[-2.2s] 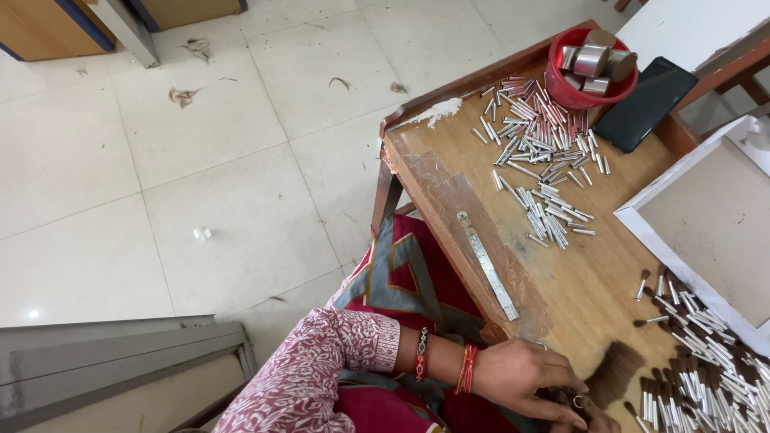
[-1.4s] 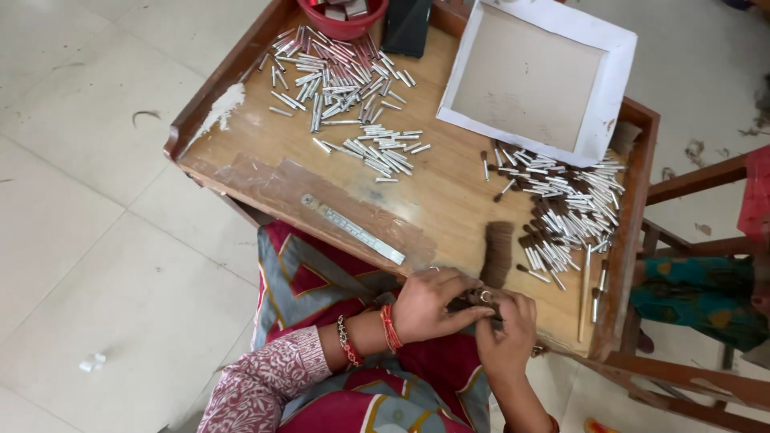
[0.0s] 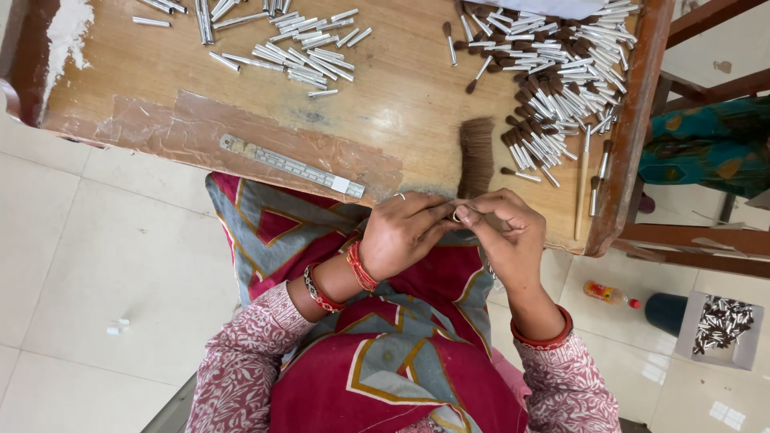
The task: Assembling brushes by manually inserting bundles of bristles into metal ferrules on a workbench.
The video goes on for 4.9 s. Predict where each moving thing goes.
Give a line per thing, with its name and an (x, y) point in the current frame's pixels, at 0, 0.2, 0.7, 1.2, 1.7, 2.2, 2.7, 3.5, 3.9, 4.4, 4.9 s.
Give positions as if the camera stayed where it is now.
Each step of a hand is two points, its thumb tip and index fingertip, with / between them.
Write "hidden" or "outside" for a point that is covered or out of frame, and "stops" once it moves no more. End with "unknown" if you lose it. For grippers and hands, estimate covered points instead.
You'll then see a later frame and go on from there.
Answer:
silver metal ferrule: hidden hidden hidden hidden hidden hidden (418, 191) (450, 259) (442, 245) (443, 250) (442, 243)
tuft of brown bristles: (461, 213) (471, 212) (451, 249) (448, 249) (442, 262) (455, 248) (457, 239) (455, 259) (448, 250) stops
left hand: (450, 228)/(450, 208) (452, 247)/(445, 215) (438, 248)/(450, 252) (429, 250)/(434, 251) (436, 266)/(438, 267) (370, 161)/(372, 161) (402, 195)/(405, 182) (434, 245)/(437, 243) (428, 236)/(428, 232) (428, 241)/(429, 237) (430, 244)/(428, 232)
right hand: (464, 216)/(464, 204) (479, 221)/(478, 214) (462, 250)/(462, 242) (467, 259)/(465, 250) (450, 274)/(447, 251) (464, 262)/(463, 250) (470, 252)/(468, 239) (461, 261)/(464, 251) (453, 254)/(454, 237) (452, 258)/(451, 235) (457, 262)/(460, 237)

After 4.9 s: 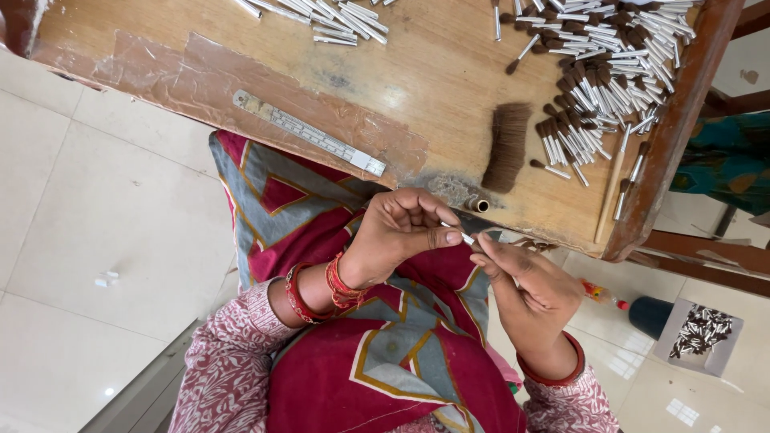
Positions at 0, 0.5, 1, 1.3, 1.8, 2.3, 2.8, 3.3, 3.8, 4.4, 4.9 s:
thin wooden stick: (612, 184) (612, 184) (612, 184) (612, 184) (612, 184) (565, 206) (490, 236) (524, 216) (612, 194) stops
silver metal ferrule: (464, 237) (468, 245) (467, 237) (466, 237) (456, 219) (435, 173) (451, 189) (436, 159) (466, 218) (471, 230) (471, 232)
tuft of brown bristles: (476, 247) (477, 250) (483, 243) (478, 239) (473, 236) (464, 210) (454, 182) (443, 153) hidden hidden hidden
left hand: (452, 237)/(451, 223) (453, 240)/(454, 232) (450, 236)/(450, 227) (449, 235)/(447, 228) (450, 221)/(456, 210) (429, 176)/(430, 167) (443, 194)/(443, 183) (436, 180)/(438, 163) (460, 228)/(463, 212) (463, 241)/(467, 228) (463, 244)/(463, 228)
right hand: (479, 258)/(486, 233) (479, 256)/(484, 236) (459, 273)/(489, 232) (465, 273)/(496, 229) (534, 212)/(559, 197) (564, 211)/(571, 189) (484, 236)/(482, 217) (531, 226)/(532, 196) (487, 221)/(494, 201) (479, 227)/(483, 224) (477, 234)/(483, 225)

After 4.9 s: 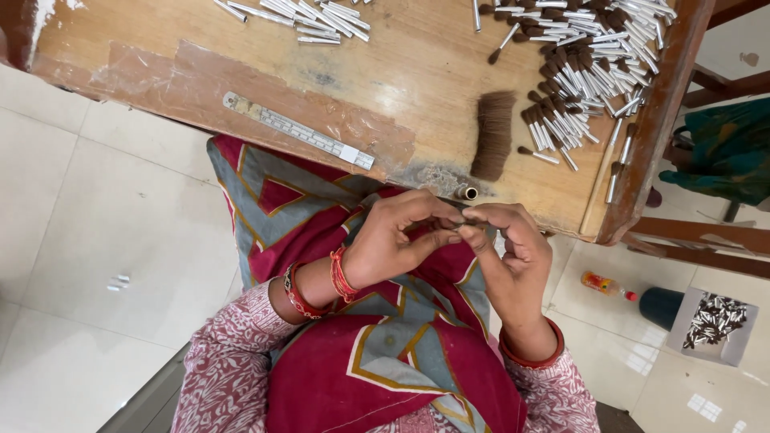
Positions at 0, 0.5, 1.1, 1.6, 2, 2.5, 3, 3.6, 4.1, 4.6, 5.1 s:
steel ruler: (298, 131) (298, 131) (298, 131) (298, 131) (298, 131) (298, 131) (298, 131) (308, 141) (327, 148) (324, 148) (322, 133)
silver metal ferrule: (461, 225) (489, 223) (431, 215) (441, 242) (446, 251) (442, 257) (404, 230) (404, 213) (404, 207) (429, 210) hidden
tuft of brown bristles: hidden (501, 211) (435, 206) hidden hidden hidden (407, 223) (392, 203) (392, 196) (419, 199) hidden
left hand: (453, 238)/(453, 222) (441, 259)/(454, 253) (431, 230)/(434, 214) (440, 255)/(435, 244) (440, 261)/(441, 249) (436, 267)/(441, 253) (407, 240)/(407, 231) (354, 203)/(349, 160) (359, 214)/(366, 176) (374, 213)/(369, 175) (495, 155)/(527, 104)
right hand: (467, 228)/(473, 218) (482, 233)/(485, 230) (449, 241)/(456, 232) (449, 238)/(451, 233) (455, 245)/(459, 241) (451, 250)/(457, 248) (411, 248)/(419, 229) (413, 224)/(409, 212) (413, 218)/(408, 205) (438, 219)/(439, 208) (523, 219)/(503, 193)

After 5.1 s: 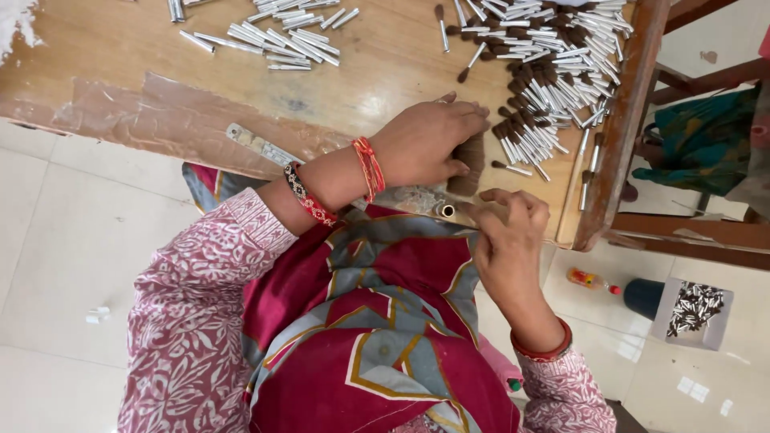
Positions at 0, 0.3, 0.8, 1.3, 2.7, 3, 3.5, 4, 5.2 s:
tuft of brown bristles: hidden hidden (471, 204) (466, 209) (451, 251) (463, 225) (451, 214) (459, 223) (458, 215)
left hand: (462, 170)/(487, 121) (461, 184)/(483, 137) (460, 189)/(494, 115) (460, 181)/(489, 114) (445, 254)/(448, 260) (433, 227)/(430, 211) (433, 222)/(444, 203) (431, 230)/(439, 193) (291, 80)/(286, 73)
right hand: (493, 230)/(471, 206) (500, 223)/(472, 203) (472, 218)/(472, 209) (469, 222)/(468, 209) (451, 262)/(458, 247) (471, 233)/(476, 229) (459, 222)/(461, 214) (447, 245)/(465, 209) (454, 223)/(459, 211)

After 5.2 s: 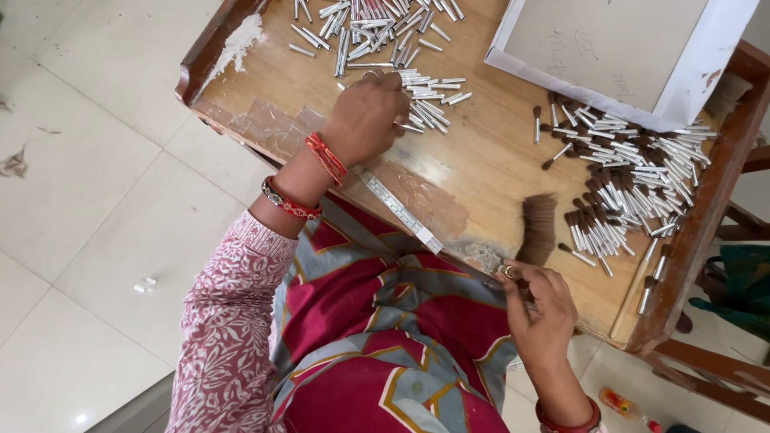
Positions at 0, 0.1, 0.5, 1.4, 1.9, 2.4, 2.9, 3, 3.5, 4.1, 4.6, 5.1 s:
tuft of brown bristles: (513, 272) (518, 273) (507, 272) (507, 261) (509, 260) (511, 265) (501, 298) (500, 299) (493, 303) (492, 306) (513, 299) (511, 295)
left hand: (397, 128)/(396, 122) (400, 134)/(399, 126) (477, 244)/(475, 226) (506, 273)/(502, 252) (492, 268)/(497, 254) (499, 282)/(496, 258) (492, 292)/(500, 302) (491, 296)/(499, 303) (480, 294)/(483, 298) (484, 303)/(486, 306) (379, 96)/(381, 95) (371, 101)/(374, 97)
right hand: (507, 278)/(515, 268) (513, 278)/(519, 266) (500, 275)/(507, 264) (507, 278)/(509, 258) (504, 270)/(510, 249) (521, 270)/(522, 263) (513, 302)/(514, 293) (510, 304)/(511, 295) (494, 316)/(497, 290) (502, 313)/(502, 297) (524, 308)/(527, 294) (522, 305)/(527, 292)

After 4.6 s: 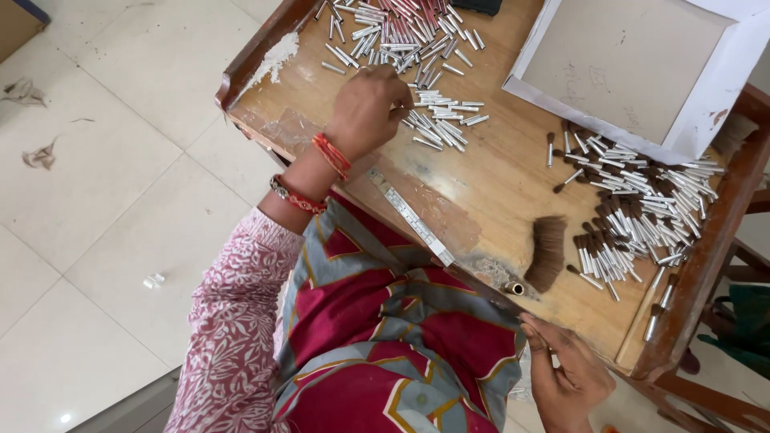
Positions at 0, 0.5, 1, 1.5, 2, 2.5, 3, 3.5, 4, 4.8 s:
tuft of brown bristles: (520, 315) (518, 312) (504, 312) (507, 318) (504, 310) (506, 316) (510, 323) (511, 321) (517, 317) hidden
silver metal ferrule: hidden hidden (492, 294) (502, 314) (497, 306) (501, 310) (499, 310) (502, 315) (503, 310) (483, 276)
left hand: (402, 111)/(404, 111) (394, 116)/(397, 112) (486, 281)/(487, 273) (493, 298)/(494, 297) (489, 293)/(486, 287) (491, 299)/(491, 296) (488, 304)/(488, 294) (490, 308)/(492, 302) (489, 306)/(490, 297) (481, 280)/(485, 273)
right hand: (530, 325)/(534, 311) (528, 322)/(534, 310) (518, 325)/(520, 314) (514, 321)/(519, 312) (507, 311)/(515, 297) (504, 322)/(512, 303) (500, 332)/(534, 292) (513, 328)/(524, 310) (490, 338)/(519, 310) (632, 291)/(645, 290)

